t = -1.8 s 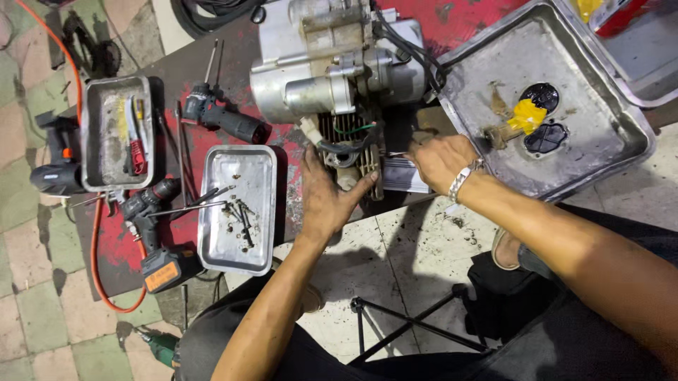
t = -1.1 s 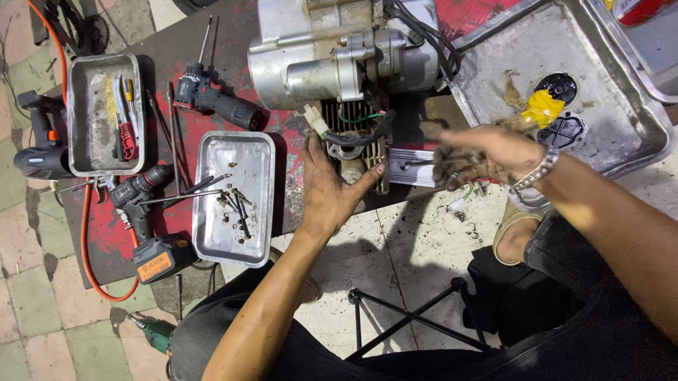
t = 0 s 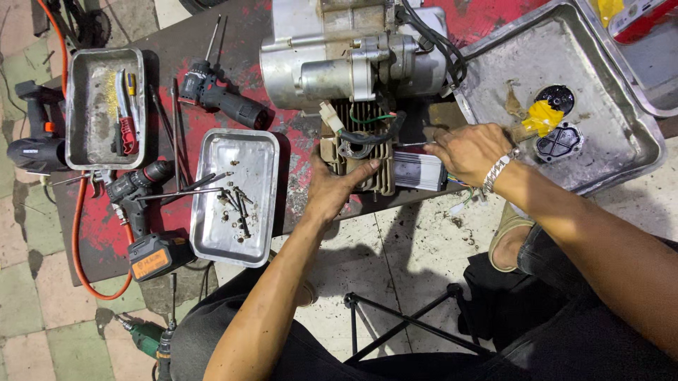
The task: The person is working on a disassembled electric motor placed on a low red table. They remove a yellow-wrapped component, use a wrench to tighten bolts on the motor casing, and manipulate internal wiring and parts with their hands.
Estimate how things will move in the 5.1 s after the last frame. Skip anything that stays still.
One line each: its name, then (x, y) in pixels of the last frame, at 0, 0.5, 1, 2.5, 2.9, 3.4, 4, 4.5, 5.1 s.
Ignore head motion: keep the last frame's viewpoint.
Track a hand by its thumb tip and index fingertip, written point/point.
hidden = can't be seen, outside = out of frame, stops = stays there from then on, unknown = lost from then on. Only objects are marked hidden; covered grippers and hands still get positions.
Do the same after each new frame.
small metal socket wrench: (422, 144) (423, 145) (418, 141) (414, 148) (406, 145) (412, 148) (413, 148) (395, 143) (408, 145)
left hand: (377, 166)/(321, 139) (375, 169)/(328, 142) (377, 165)/(328, 140) (374, 167)/(330, 142) (375, 169)/(328, 144) (371, 167)/(330, 144) (373, 167)/(326, 142) (371, 166)/(326, 141) (361, 170)/(325, 147)
right hand: (429, 149)/(435, 135) (421, 145)/(438, 141) (420, 145)/(437, 139) (409, 151)/(434, 160) (414, 152)/(429, 148) (414, 152)/(432, 164) (405, 150)/(432, 164) (413, 153)/(420, 145) (401, 146)/(426, 159)

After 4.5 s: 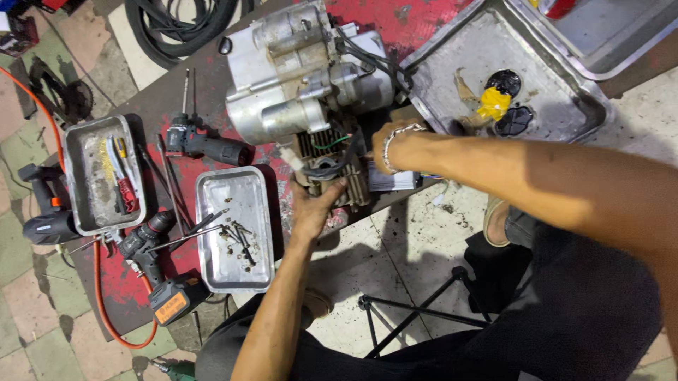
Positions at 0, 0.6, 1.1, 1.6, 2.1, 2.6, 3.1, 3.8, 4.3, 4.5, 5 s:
small metal socket wrench: (369, 156) (381, 155) (428, 145) (431, 156) (424, 196) (416, 199) (419, 142) (369, 163) stops
silver controller box with colored wires: (392, 178) (392, 178) (392, 178) (392, 178) (390, 179) (406, 162) (455, 105) (452, 86) stops
left hand: (346, 184)/(303, 168) (339, 189)/(304, 173) (333, 191)/(301, 178) (380, 223)/(364, 218) (392, 188)/(365, 188) (425, 177)/(365, 175) (462, 134)/(420, 111) (320, 197)/(302, 188) (312, 186)/(275, 182) stops
right hand: (386, 162)/(393, 152) (374, 157)/(401, 164) (422, 173)/(435, 140) (446, 164)/(457, 153) (440, 207)/(444, 207) (439, 220)/(442, 219) (429, 153)/(430, 154) (378, 167)/(381, 163) (375, 168)/(385, 165) (373, 170)/(381, 169) (374, 165)/(388, 164)

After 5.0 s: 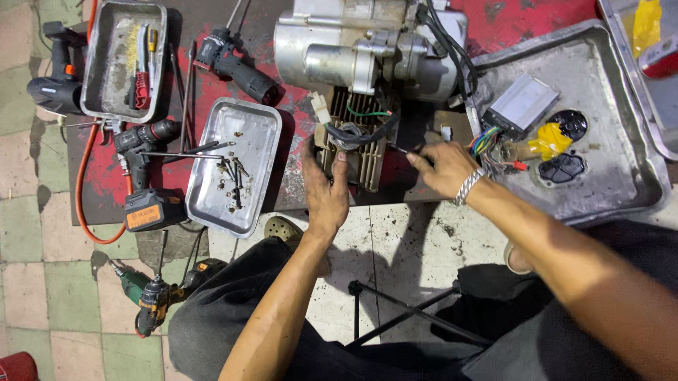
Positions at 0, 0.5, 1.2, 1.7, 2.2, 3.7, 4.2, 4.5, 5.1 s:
small metal socket wrench: (405, 150) (404, 145) (406, 148) (416, 150) (403, 142) (416, 138) (409, 139) (407, 140) (415, 143)
left hand: (344, 156)/(308, 138) (344, 153)/(307, 136) (386, 163)/(314, 125) (388, 170)/(321, 126) (387, 170)/(320, 128) (387, 168)/(322, 123) stops
right hand: (410, 158)/(423, 162) (409, 153)/(431, 152) (407, 156)/(416, 152) (405, 156)/(412, 157) (404, 148)/(433, 160) (418, 143)/(435, 146) (422, 141)/(434, 140) (422, 144)/(430, 143) (406, 134)/(404, 144)

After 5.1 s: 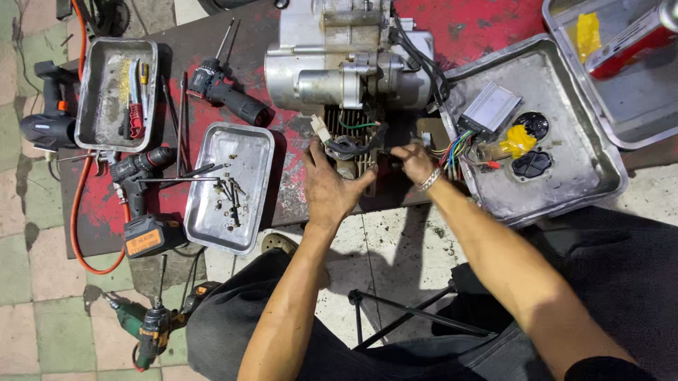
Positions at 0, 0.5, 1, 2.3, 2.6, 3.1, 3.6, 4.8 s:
right hand: (386, 147)/(384, 156) (395, 153)/(416, 156) (398, 156)/(418, 156) (384, 152)/(396, 167) (395, 153)/(401, 149) (389, 154)/(397, 167) (387, 149)/(402, 151) (386, 150)/(404, 155)

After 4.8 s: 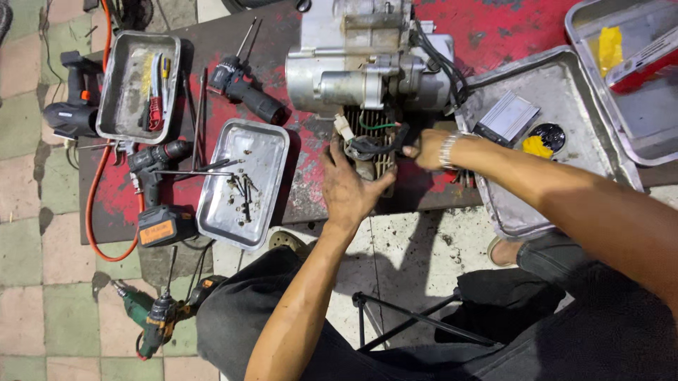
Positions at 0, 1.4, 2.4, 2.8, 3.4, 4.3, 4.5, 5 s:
small metal socket wrench: (407, 150) (412, 154) (416, 156) (413, 155) (419, 153) (425, 154) stops
right hand: (404, 152)/(421, 158) (405, 157)/(415, 168) (428, 163)/(436, 157) (408, 155)/(415, 173) (410, 156)/(413, 157) (402, 151)/(410, 148) (399, 149)/(407, 145) (399, 152)/(404, 152)

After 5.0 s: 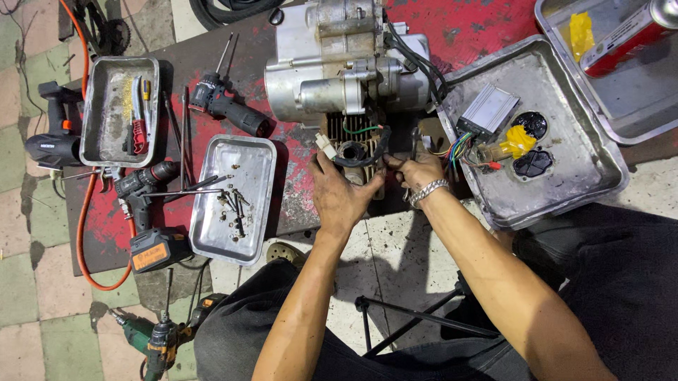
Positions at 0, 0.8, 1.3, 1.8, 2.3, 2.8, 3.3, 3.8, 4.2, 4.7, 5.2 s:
left hand: (381, 178)/(320, 151) (382, 178)/(317, 150) (382, 178)/(318, 151) (381, 178)/(318, 151) (381, 177)/(322, 149) (351, 189)/(316, 144) (326, 161)/(304, 147) (325, 160)/(303, 148) (326, 161)/(304, 148) (326, 162)/(304, 151) (323, 166)/(303, 156)
right hand: (386, 156)/(391, 156) (388, 157)/(392, 154) (388, 157)/(394, 160) (390, 157)/(395, 159) (389, 159)/(396, 159) (393, 159)/(394, 154) (398, 157)/(397, 156) (404, 155)/(403, 152) (405, 153)/(406, 150) (406, 149)/(407, 147) (414, 146)/(415, 144)

